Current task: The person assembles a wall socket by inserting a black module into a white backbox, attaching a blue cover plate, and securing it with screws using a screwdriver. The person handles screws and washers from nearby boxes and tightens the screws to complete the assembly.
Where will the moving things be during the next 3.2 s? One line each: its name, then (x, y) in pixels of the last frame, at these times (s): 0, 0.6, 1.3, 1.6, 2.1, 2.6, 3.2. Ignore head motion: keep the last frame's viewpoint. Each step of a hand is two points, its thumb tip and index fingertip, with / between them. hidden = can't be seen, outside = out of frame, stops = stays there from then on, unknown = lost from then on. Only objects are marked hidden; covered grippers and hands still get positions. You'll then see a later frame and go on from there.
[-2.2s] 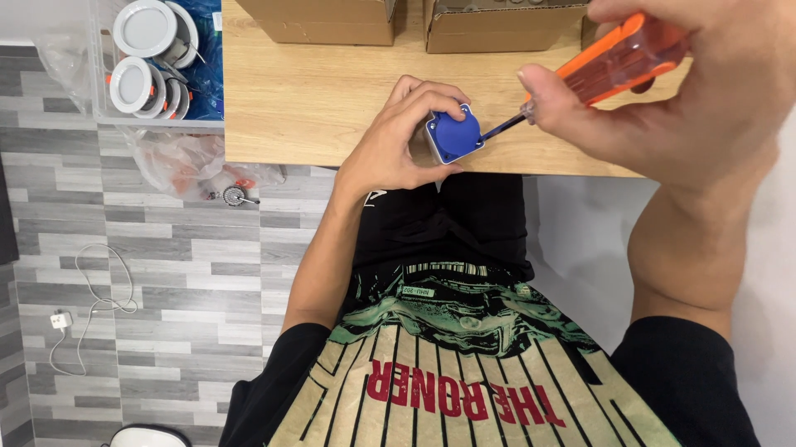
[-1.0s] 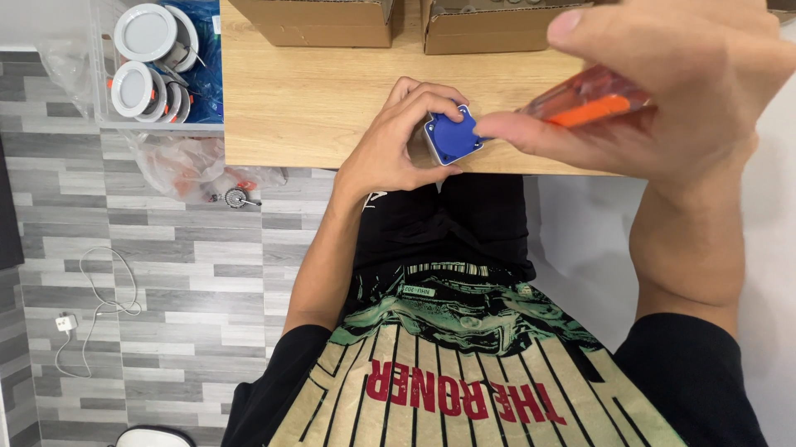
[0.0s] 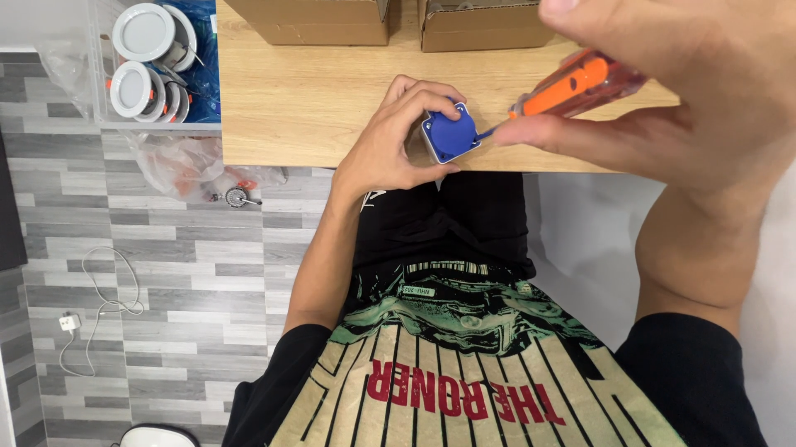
white socket box with blue cover: (449, 134) (449, 133) (451, 121) (447, 111) (443, 116) (455, 151) (476, 137)
orange-handled screwdriver: (560, 96) (564, 102) (562, 29) (544, 5) (565, 8) outside outside
left hand: (463, 172)/(458, 119) (461, 172)/(457, 121) (479, 154)/(446, 105) (481, 136)/(438, 99) (473, 133)/(431, 108) (490, 175)/(447, 135) (486, 162)/(473, 131)
right hand: (502, 135)/(562, 16) (585, 114)/(570, 39) (520, 35)/(581, 41) outside/(563, 20) outside (696, 8)/outside outside

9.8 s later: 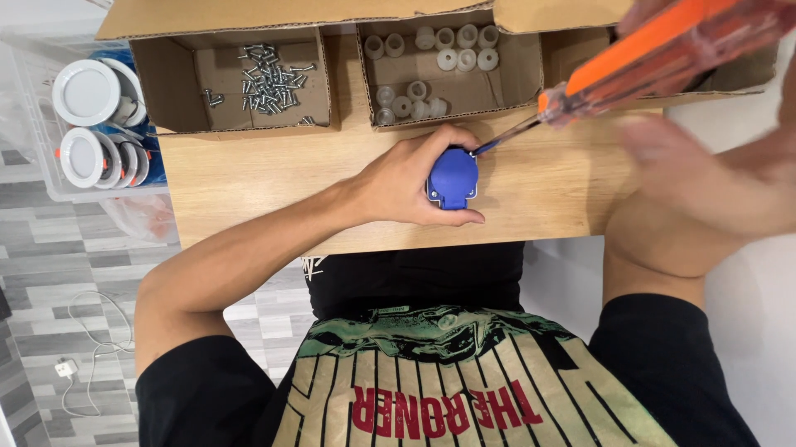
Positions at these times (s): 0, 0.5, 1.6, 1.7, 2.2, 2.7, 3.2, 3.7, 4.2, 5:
orange-handled screwdriver: (616, 77) (626, 112) (625, 127) (620, 114) (610, 112) (623, 112) (613, 98) (619, 118) (619, 135) (622, 144)
right hand: (614, 96)/(701, 22) (632, 144)/(628, 84) (573, 119)/(637, 23) (544, 122)/(599, 22) (550, 169)/(596, 50) (584, 124)/(593, 103) (526, 139)/(610, 29) (625, 78)/(559, 100) (547, 219)/(648, 113) (641, 193)/(694, 107)

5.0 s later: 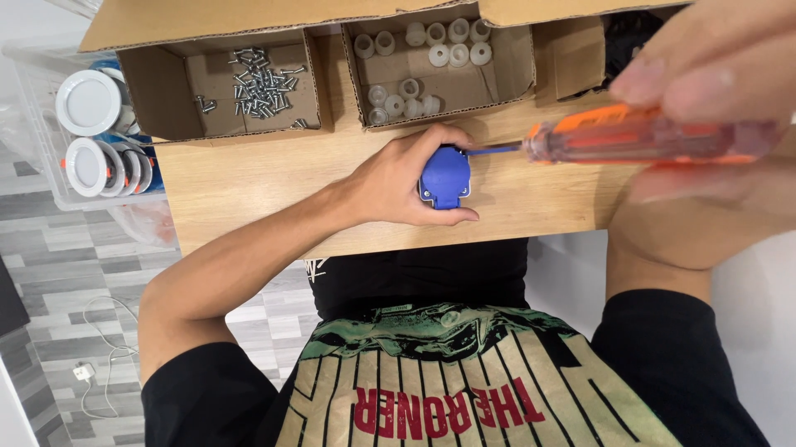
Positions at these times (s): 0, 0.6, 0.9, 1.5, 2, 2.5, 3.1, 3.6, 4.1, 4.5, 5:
orange-handled screwdriver: (609, 135) (602, 109) (594, 135) (597, 113) (595, 132) (598, 119) (597, 125) (593, 124) (571, 125) (543, 142) (510, 143)
right hand: (632, 185)/(679, 95) (562, 152)/(606, 45) (584, 163)/(581, 81) (526, 168)/(590, 41) (569, 200)/(603, 39) (548, 166)/(585, 54) (633, 170)/(619, 35) (587, 167)/(598, 63) (589, 208)/(571, 32) (616, 95)/(566, 101) (539, 152)/(517, 88)

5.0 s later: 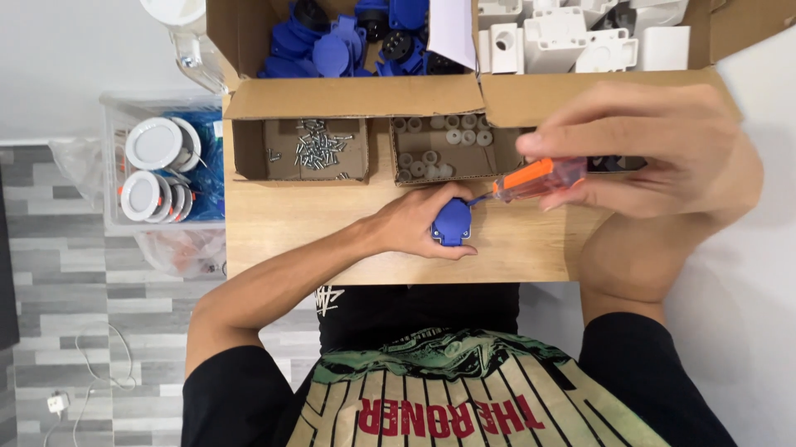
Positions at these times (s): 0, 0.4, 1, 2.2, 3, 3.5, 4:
white socket box with blue cover: (451, 222) (452, 220) (452, 216) (455, 210) (457, 200) (430, 213) (422, 215)
orange-handled screwdriver: (525, 183) (524, 191) (518, 185) (529, 155) (632, 159) (520, 207) (515, 201)
left hand: (468, 257)/(468, 199) (469, 255)/(467, 199) (471, 248)/(471, 196) (473, 242)/(475, 188) (477, 232)/(471, 185) (449, 244)/(443, 183) (437, 240)/(421, 192)
right hand: (546, 191)/(531, 143) (527, 226)/(528, 167) (516, 210)/(531, 155) (495, 168)/(523, 145) (608, 180)/(597, 141) (514, 212)/(513, 189) (505, 208)/(505, 189)

